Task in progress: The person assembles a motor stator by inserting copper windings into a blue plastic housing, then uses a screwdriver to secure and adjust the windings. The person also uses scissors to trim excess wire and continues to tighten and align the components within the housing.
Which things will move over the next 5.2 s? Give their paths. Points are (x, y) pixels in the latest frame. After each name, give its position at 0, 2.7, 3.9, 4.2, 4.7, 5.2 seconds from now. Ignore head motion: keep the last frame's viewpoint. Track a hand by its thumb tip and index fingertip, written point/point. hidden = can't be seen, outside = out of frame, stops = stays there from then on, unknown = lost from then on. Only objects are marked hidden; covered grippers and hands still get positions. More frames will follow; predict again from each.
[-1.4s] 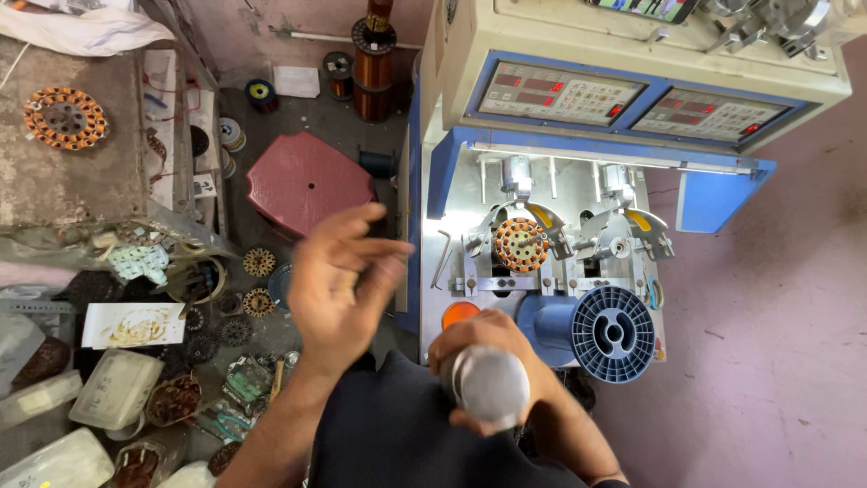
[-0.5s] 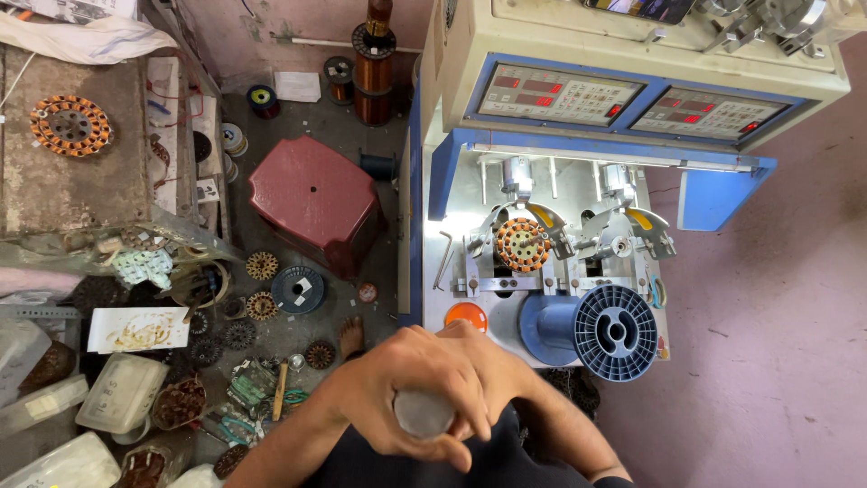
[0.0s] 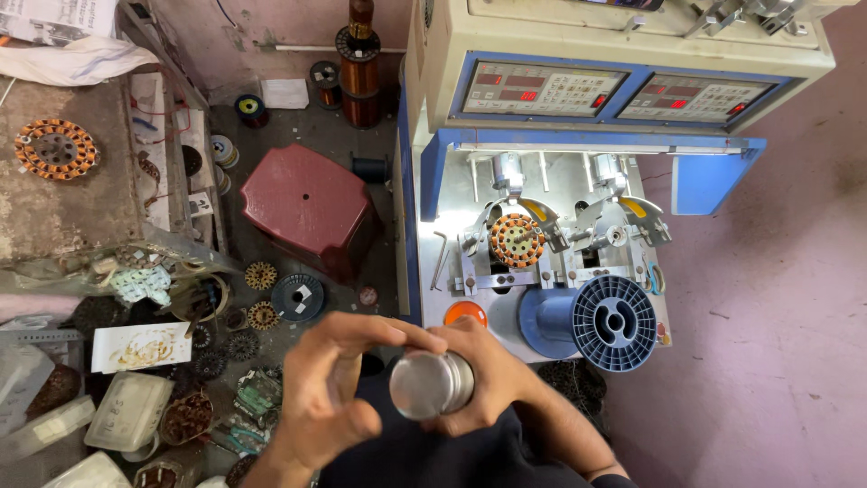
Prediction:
left hand: (371, 419)/(388, 339) (70, 264)/(34, 261) (549, 271)/(543, 250) (552, 297)/(542, 270) (580, 336)/(592, 307) (620, 344)/(620, 332)
right hand: (430, 424)/(415, 365) (512, 339)/(513, 309) (606, 256)/(598, 241) (564, 235)/(564, 230) (607, 283)/(603, 282) (637, 345)/(631, 335)

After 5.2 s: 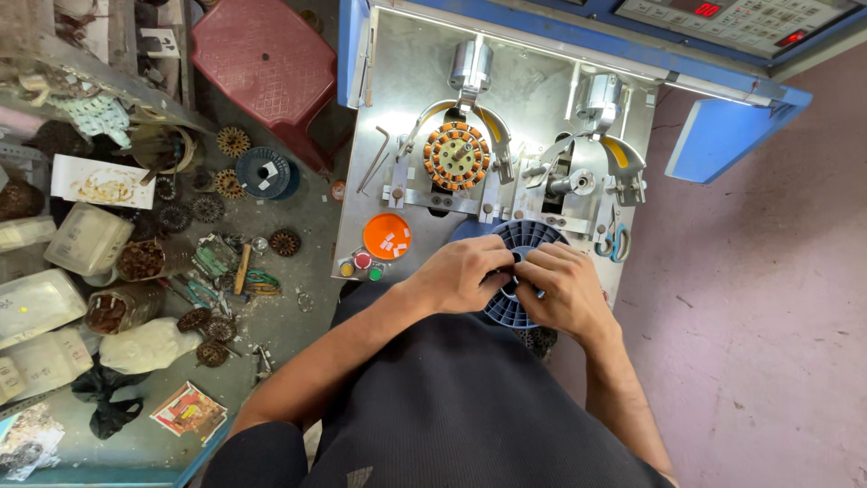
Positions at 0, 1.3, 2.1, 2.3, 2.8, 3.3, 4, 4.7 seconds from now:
small silver hex key: hidden (594, 273) (499, 313) (474, 257) (467, 236) (475, 223) (475, 220) (472, 227)
left hand: (503, 278)/(508, 265) (457, 266)/(455, 253) (481, 283)/(485, 273) (470, 241)/(476, 241) (466, 196)/(465, 188) (464, 200)/(464, 190) (466, 209)/(461, 186) (467, 208)/(467, 188)
right hand: (524, 283)/(519, 271) (583, 289)/(590, 275) (500, 318)/(497, 321) (469, 258)/(465, 264) (466, 227)/(457, 227) (481, 223)/(472, 235) stops

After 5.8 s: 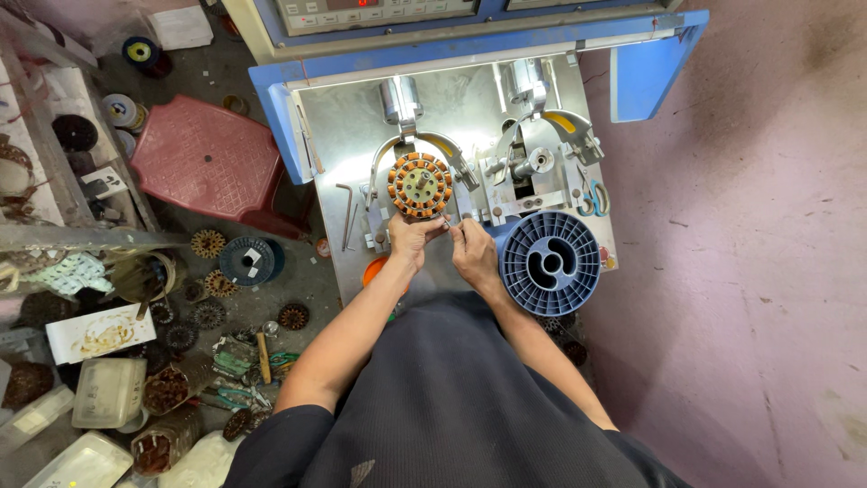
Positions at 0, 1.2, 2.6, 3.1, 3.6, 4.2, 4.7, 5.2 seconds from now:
copper-wound stator with steel shaft: (420, 186) (420, 186) (423, 183) (501, 217) (542, 269) (548, 259) (547, 257) (554, 239)
small silver hex key: (448, 224) (456, 217) (443, 268) stops
left hand: (441, 219)/(433, 204) (443, 215)/(436, 201) (432, 178)/(425, 174) (516, 222)/(508, 210) (550, 280)/(553, 263) (546, 286)/(549, 237) (556, 284)/(541, 272) (641, 289)/(632, 278)
right hand: (452, 227)/(458, 232) (457, 226)/(458, 230) (529, 305)/(537, 279) (508, 297)/(520, 267) (516, 302)/(522, 281) (550, 383)/(526, 354) (565, 294)/(578, 282) (612, 276)/(624, 253)

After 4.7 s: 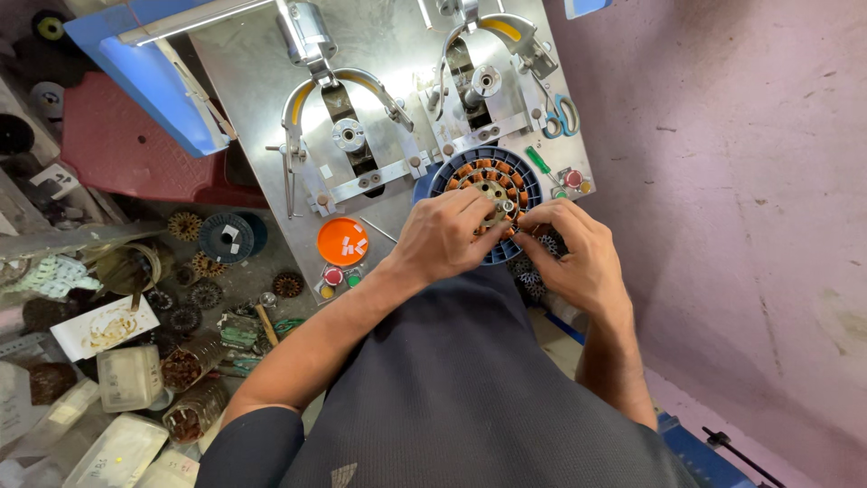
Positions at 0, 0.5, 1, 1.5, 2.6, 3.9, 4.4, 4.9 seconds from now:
copper-wound stator with steel shaft: (489, 199) (477, 186) (486, 195) (520, 214) (506, 212) (503, 207) (496, 206) (491, 203)
left hand: (504, 228)/(487, 217) (574, 237)/(562, 226) (533, 230)/(502, 172) (494, 220)/(492, 213) (301, 220)/(265, 218) (377, 243)/(375, 242) (470, 229)/(475, 228) (454, 219)/(455, 221)
right hand: (516, 237)/(527, 222) (548, 220)/(559, 190) (607, 286)/(623, 293) (579, 241)/(639, 96) (504, 262)/(492, 175) (468, 263)/(462, 264) (498, 259)/(501, 257) (496, 251)/(502, 244)

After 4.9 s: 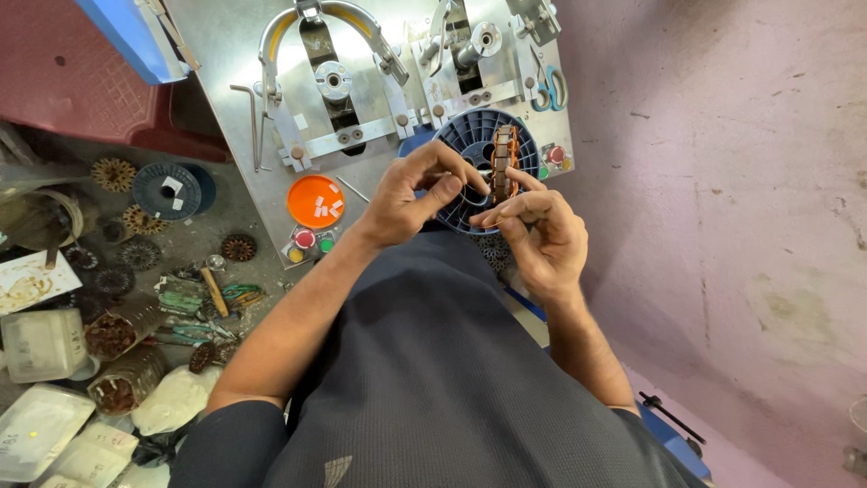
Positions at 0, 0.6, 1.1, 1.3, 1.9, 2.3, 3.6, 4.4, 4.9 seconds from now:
copper-wound stator with steel shaft: (504, 164) (505, 170) (522, 154) (526, 157) (541, 134) (545, 110) (533, 142) stops
left hand: (464, 178)/(463, 181) (458, 180)/(456, 186) (486, 140)/(487, 150) (532, 150)/(512, 129) (540, 159)/(541, 152) (623, 126)/(628, 47) (526, 150)/(523, 146) (527, 152)/(530, 142) (527, 155)/(533, 145)
right hand: (504, 214)/(511, 207) (535, 195)/(543, 190) (552, 160)/(542, 151) (570, 151)/(577, 138) (600, 128)/(624, 119) (608, 130)/(630, 123) (599, 104)/(625, 93) (544, 182)/(545, 173) (552, 136)/(559, 130)

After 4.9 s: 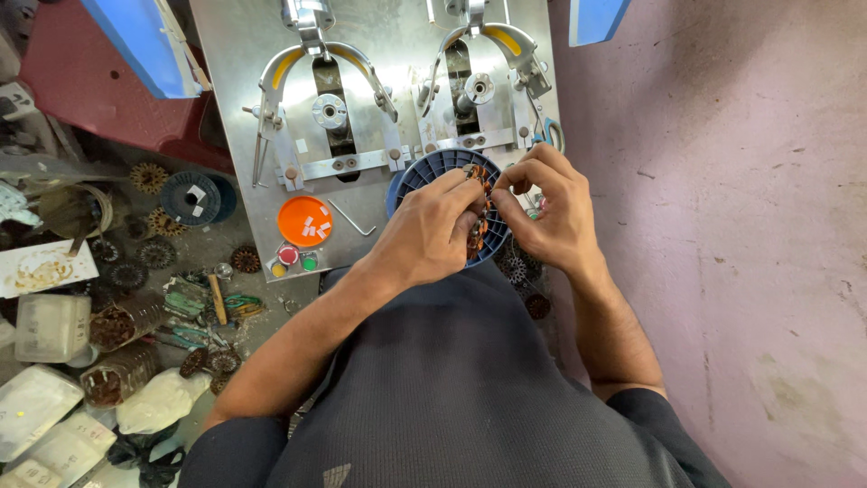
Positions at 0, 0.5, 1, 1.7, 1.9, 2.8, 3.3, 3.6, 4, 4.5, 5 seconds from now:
copper-wound stator with steel shaft: (475, 209) (476, 210) (477, 209) (477, 212) (479, 210) (474, 208) (473, 214) (471, 223) (472, 234) (465, 220) (463, 226)
left hand: (470, 215)/(476, 207) (470, 218)/(479, 209) (472, 216)/(479, 208) (473, 217)/(481, 209) (472, 221)/(480, 213) (468, 214)/(474, 210) (469, 222)/(468, 213) (473, 210)/(470, 199) (479, 215)/(479, 202) (453, 203)/(448, 197) (431, 225)/(427, 221)
right hand: (499, 200)/(505, 195) (489, 238)/(490, 229) (504, 206)/(508, 202) (491, 226)/(492, 218) (498, 211)/(501, 204) (621, 165)/(616, 172) (506, 204)/(511, 197) (510, 213)/(514, 208) (480, 240)/(474, 232) (477, 227)/(487, 198) (478, 227)/(481, 216)

